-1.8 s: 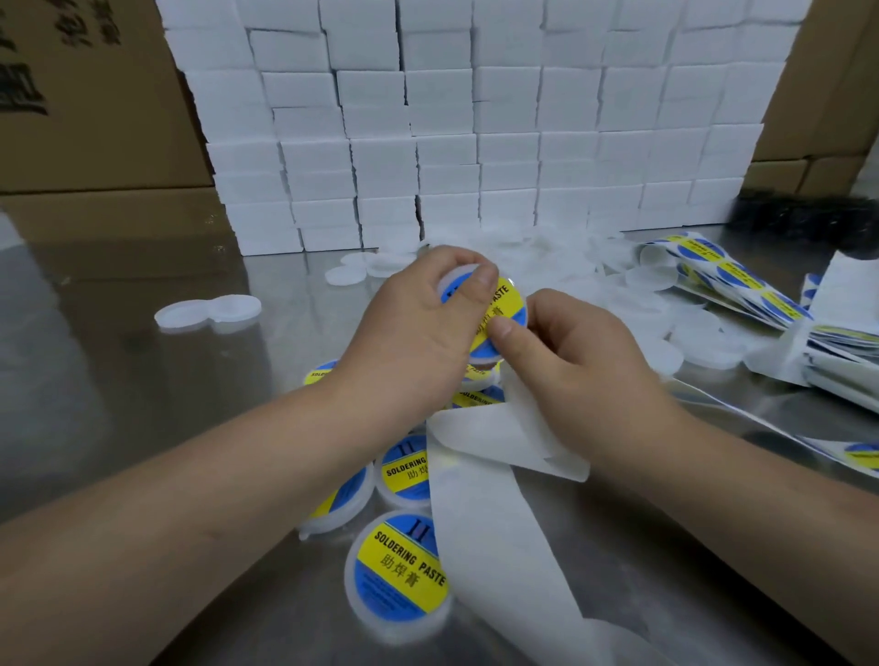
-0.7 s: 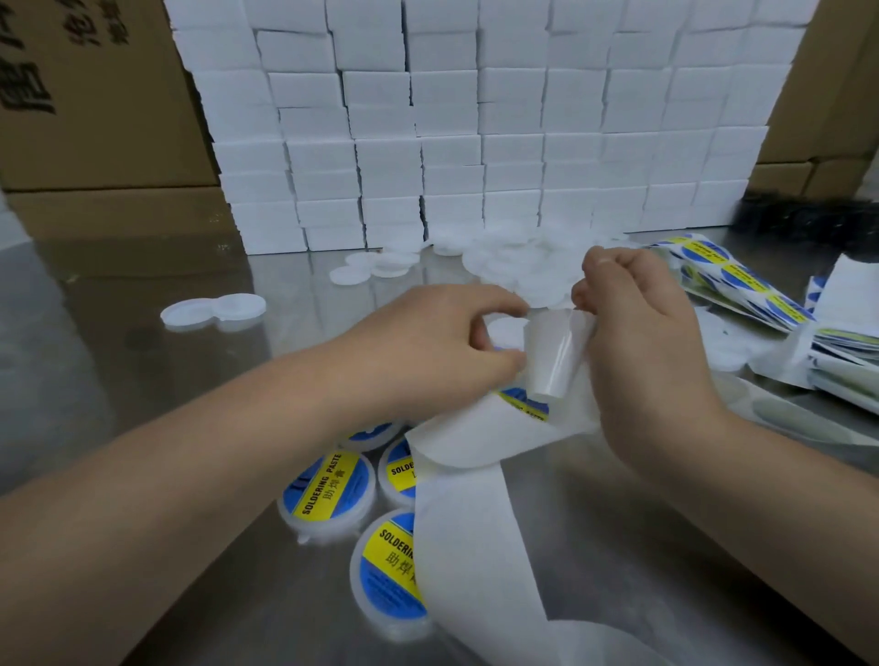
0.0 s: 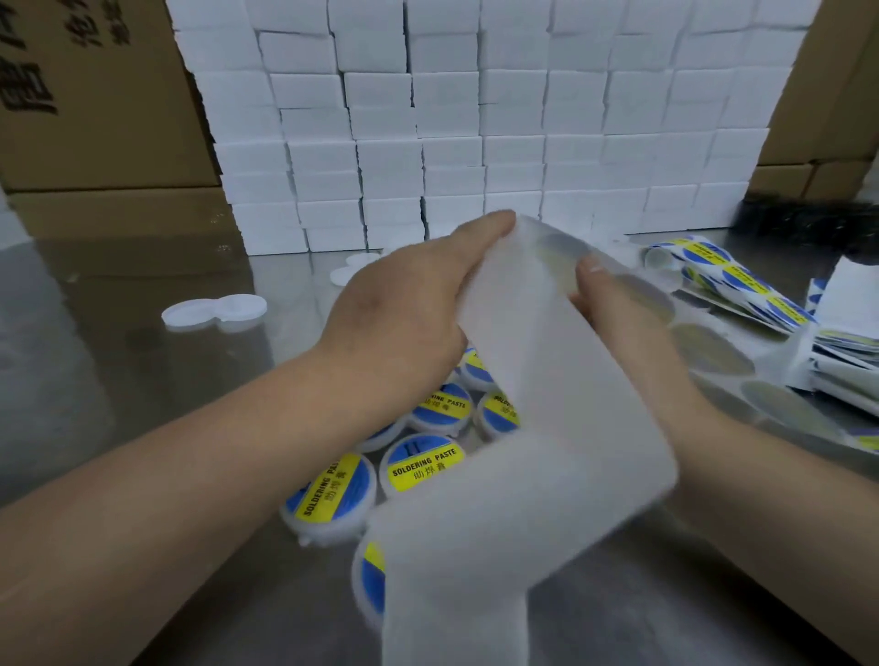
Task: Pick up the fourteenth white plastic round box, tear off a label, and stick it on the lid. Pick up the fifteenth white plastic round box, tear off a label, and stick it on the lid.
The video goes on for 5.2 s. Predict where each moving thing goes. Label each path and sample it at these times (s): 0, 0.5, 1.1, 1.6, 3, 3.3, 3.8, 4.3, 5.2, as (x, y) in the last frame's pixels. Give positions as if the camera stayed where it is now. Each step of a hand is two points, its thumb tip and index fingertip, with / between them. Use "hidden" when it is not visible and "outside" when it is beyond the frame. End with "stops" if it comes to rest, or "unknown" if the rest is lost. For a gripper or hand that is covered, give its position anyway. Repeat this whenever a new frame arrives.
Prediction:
white round plastic box: hidden hidden (515, 332) (519, 319) (430, 285) (455, 310) (458, 318) (378, 263) (422, 287)
label backing strip: (529, 316) (527, 379) (553, 354) (561, 340) (538, 362) (533, 367) (536, 368) (512, 318) (546, 434)
round blue and yellow label: (552, 264) (546, 290) (588, 274) (592, 273) (537, 304) (516, 303) (513, 316) (453, 262) (506, 275)
left hand: (465, 293)/(515, 190) (510, 346)/(545, 316) (463, 276)/(497, 275) (526, 326)/(501, 285) (496, 284)/(494, 297) (526, 323)/(506, 321) (537, 339)/(523, 327) (423, 236)/(423, 260) (494, 281)/(453, 253)
right hand: (570, 257)/(523, 337) (549, 262)/(524, 286) (584, 299)/(586, 252) (592, 269)/(589, 283) (535, 337)/(512, 335) (528, 340)/(492, 343) (532, 338)/(493, 344) (521, 311)/(512, 332) (555, 256)/(529, 329)

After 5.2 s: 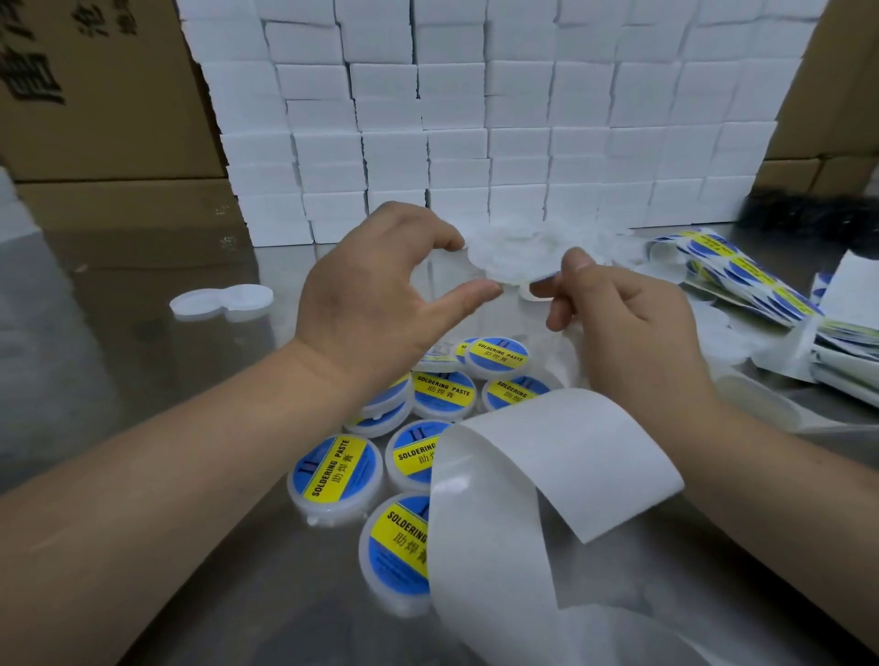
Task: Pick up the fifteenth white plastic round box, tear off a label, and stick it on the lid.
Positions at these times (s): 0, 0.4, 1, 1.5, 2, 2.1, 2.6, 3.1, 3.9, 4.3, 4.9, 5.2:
white round plastic box: (429, 275) (443, 277) (467, 296) (476, 299) (477, 296) (477, 296) (478, 298) (489, 296) (508, 322) (466, 329) (448, 378) (448, 378)
label backing strip: (549, 419) (548, 420) (560, 435) (563, 434) (562, 433) (562, 434) (564, 434) (565, 436) (567, 444) (535, 400) (494, 340) (492, 347)
round blue and yellow label: (511, 264) (516, 266) (487, 289) (484, 296) (481, 295) (482, 295) (480, 296) (491, 296) (509, 320) (469, 326) (450, 374) (450, 374)
left hand: (499, 270)/(459, 242) (467, 276)/(453, 242) (462, 253)/(490, 238) (474, 259)/(498, 240) (486, 269)/(498, 239) (485, 271)/(501, 239) (485, 273)/(504, 240) (482, 300)/(536, 248) (497, 260)/(536, 269) (462, 253)/(490, 292) (457, 285)/(472, 309) (468, 224)/(511, 276)
right hand: (560, 245)/(534, 316) (545, 278)/(538, 306) (511, 293)/(504, 317) (510, 305)/(503, 319) (506, 309)/(497, 322) (506, 310)/(496, 321) (505, 309)/(499, 324) (511, 295)/(511, 336) (502, 296)/(536, 358) (516, 286)/(513, 330) (535, 315)/(519, 253) (536, 315)/(523, 256)

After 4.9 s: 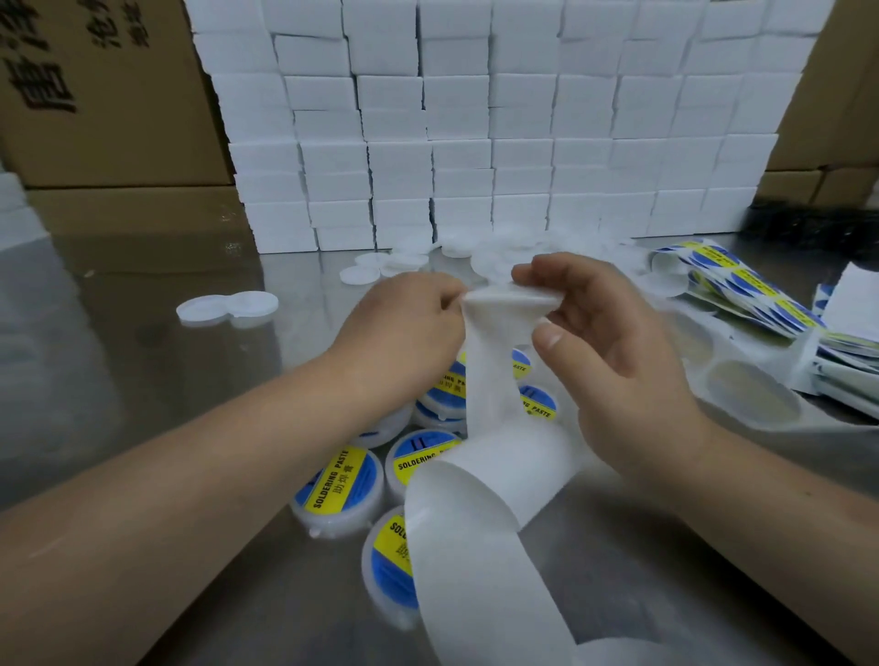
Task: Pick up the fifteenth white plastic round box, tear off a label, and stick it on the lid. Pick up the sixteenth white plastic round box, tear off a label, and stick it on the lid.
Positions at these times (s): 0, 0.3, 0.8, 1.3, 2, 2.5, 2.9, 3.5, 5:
white round plastic box: hidden hidden hidden hidden hidden hidden (475, 237) (478, 323) (473, 325)
label backing strip: (497, 350) (495, 357) (465, 335) (565, 365) (564, 362) (558, 367) (549, 371) (542, 400) (539, 395)
round blue and yellow label: hidden (606, 253) (574, 250) (587, 257) (595, 270) (582, 272) (565, 275) (523, 312) (509, 308)
left hand: (460, 295)/(475, 319) (472, 235)/(514, 287) (484, 266)/(491, 244) (524, 324)/(546, 311) (557, 306)/(555, 252) (509, 285)/(494, 265) (473, 243)/(461, 252) (528, 336)/(522, 293) (514, 331)/(499, 297)
right hand: (539, 327)/(523, 266) (539, 327)/(527, 268) (590, 262)/(539, 287) (575, 308)/(554, 241) (586, 327)/(569, 250) (579, 338)/(558, 250) (571, 336)/(540, 254) (532, 328)/(503, 318) (534, 326)/(506, 298)

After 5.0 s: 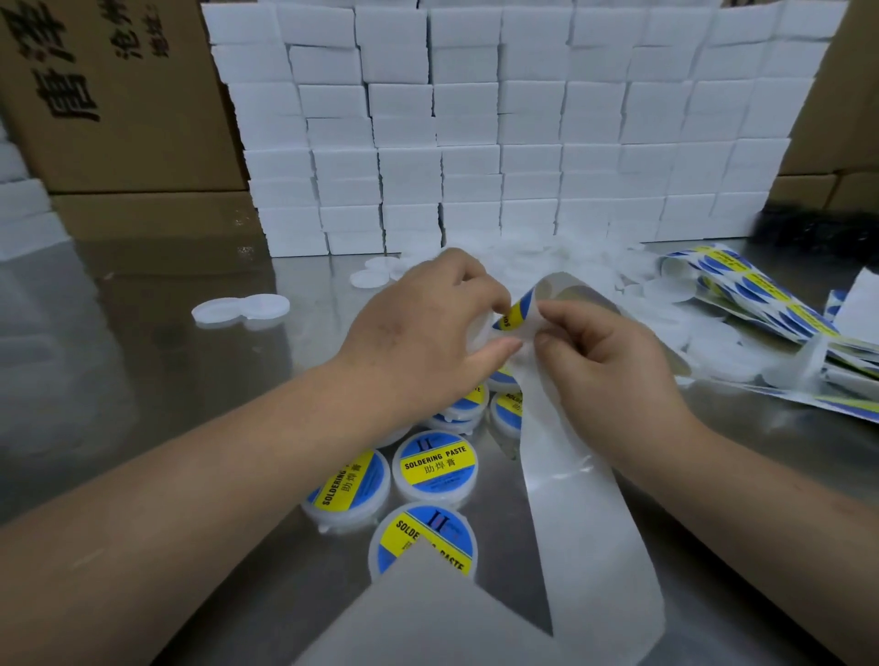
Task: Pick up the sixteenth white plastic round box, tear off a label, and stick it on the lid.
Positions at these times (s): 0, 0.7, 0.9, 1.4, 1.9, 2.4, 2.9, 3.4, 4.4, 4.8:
white round plastic box: (479, 328) (401, 265) (416, 272) (435, 275) (446, 281) (448, 287) (458, 300) (425, 277) (491, 317) (494, 321)
label backing strip: (544, 398) (544, 405) (548, 417) (562, 433) (554, 414) (553, 396) (551, 393) (559, 394) (551, 418) (553, 419)
round blue and yellow label: (515, 312) (456, 258) (471, 271) (495, 270) (507, 273) (516, 286) (522, 308) (534, 289) (502, 323) (500, 326)
left hand: (520, 335)/(505, 302) (436, 246)/(424, 254) (448, 253)/(436, 254) (470, 252)/(458, 254) (478, 257)/(465, 253) (490, 284)/(455, 257) (497, 313)/(455, 272) (446, 270)/(441, 240) (523, 303)/(528, 268) (521, 309)/(532, 272)
right hand: (539, 330)/(512, 302) (539, 332)/(528, 295) (552, 330)/(531, 229) (558, 330)/(505, 291) (575, 333)/(511, 310) (575, 317)/(525, 287) (534, 287)/(529, 306) (554, 284)/(553, 298) (518, 309)/(517, 321) (518, 308)/(519, 325)

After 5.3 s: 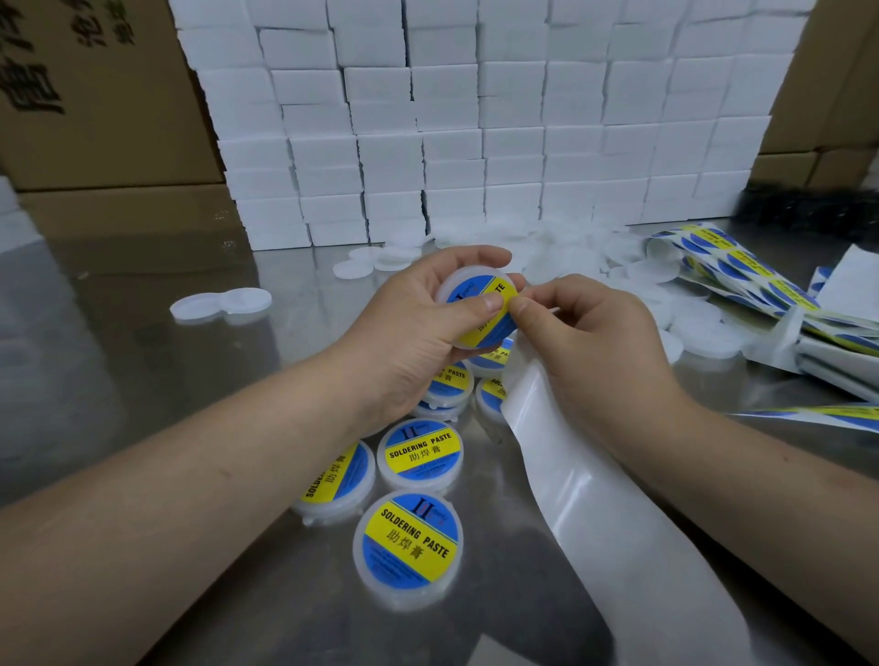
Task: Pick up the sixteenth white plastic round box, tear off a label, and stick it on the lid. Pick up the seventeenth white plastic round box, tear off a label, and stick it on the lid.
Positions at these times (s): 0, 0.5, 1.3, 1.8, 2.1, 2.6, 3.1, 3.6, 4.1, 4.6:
white round plastic box: (474, 306) (475, 307) (482, 307) (484, 295) (481, 307) (441, 359) (469, 412) stops
label backing strip: (536, 405) (537, 407) (536, 410) (533, 430) (500, 436) (510, 430) (476, 374) (456, 353) (446, 333) (447, 352)
round blue and yellow label: (481, 312) (483, 311) (489, 311) (487, 295) (482, 307) (443, 356) (469, 410) stops
round blue and yellow label: hidden hidden hidden hidden hidden hidden (503, 274) (490, 305) (491, 297) (482, 324)
left hand: (504, 294)/(514, 257) (501, 300)/(516, 262) (505, 298)/(535, 257) (501, 264)/(508, 241) (488, 261)/(514, 254) (437, 306)/(461, 326) (464, 248)/(479, 298) (475, 264)/(486, 290) (487, 270)/(491, 265) (475, 290)/(476, 278)
right hand: (500, 292)/(502, 312) (506, 291)/(507, 318) (504, 295)/(511, 328) (517, 274)/(503, 316) (482, 304)/(495, 330) (480, 354)/(530, 390) (470, 340)/(479, 366) (479, 417)/(489, 428) (487, 313)/(443, 342) (517, 282)/(528, 283)

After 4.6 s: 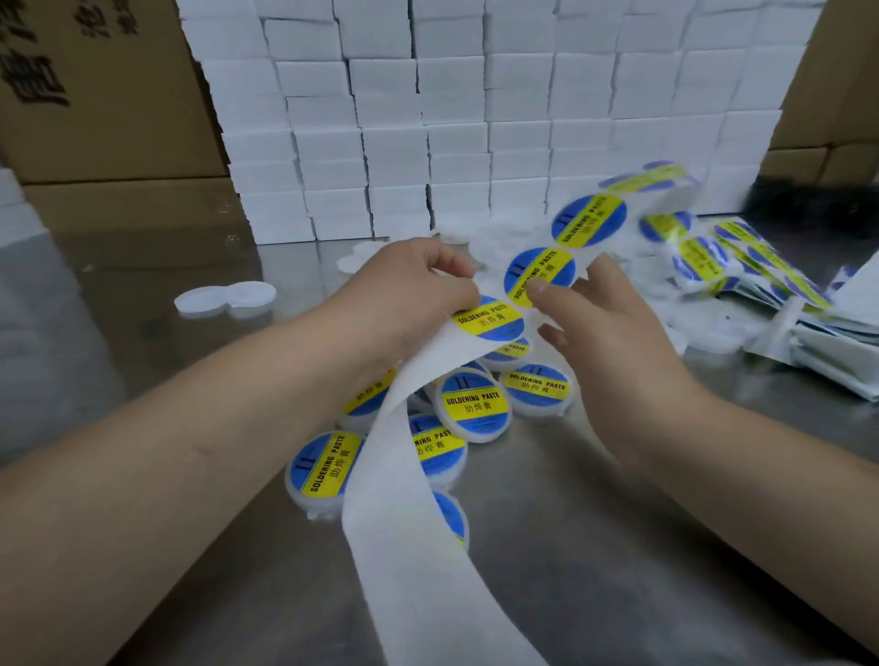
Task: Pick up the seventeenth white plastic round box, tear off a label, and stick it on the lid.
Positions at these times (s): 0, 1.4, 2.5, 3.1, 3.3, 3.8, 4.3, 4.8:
white round plastic box: hidden (499, 289) (480, 316) (470, 313) (466, 315) (462, 311) (461, 300) (457, 302)
label backing strip: (453, 346) (494, 349) (514, 367) (532, 357) (535, 368) (528, 357) (530, 366) (524, 354)
round blue and yellow label: (489, 319) (512, 330) (523, 316) (492, 295) (489, 298) (491, 301) (485, 291) (488, 291)
left hand: (481, 284)/(483, 272) (480, 293)/(481, 279) (532, 322)/(518, 302) (529, 311)/(509, 276) (519, 310)/(496, 276) (522, 305)/(500, 277) (516, 306)/(471, 269) (492, 297)/(489, 282)
right hand: (525, 276)/(536, 277) (539, 290)/(521, 272) (541, 280)/(525, 282) (492, 311)/(515, 273) (497, 323)/(501, 279) (506, 300)/(518, 270) stops

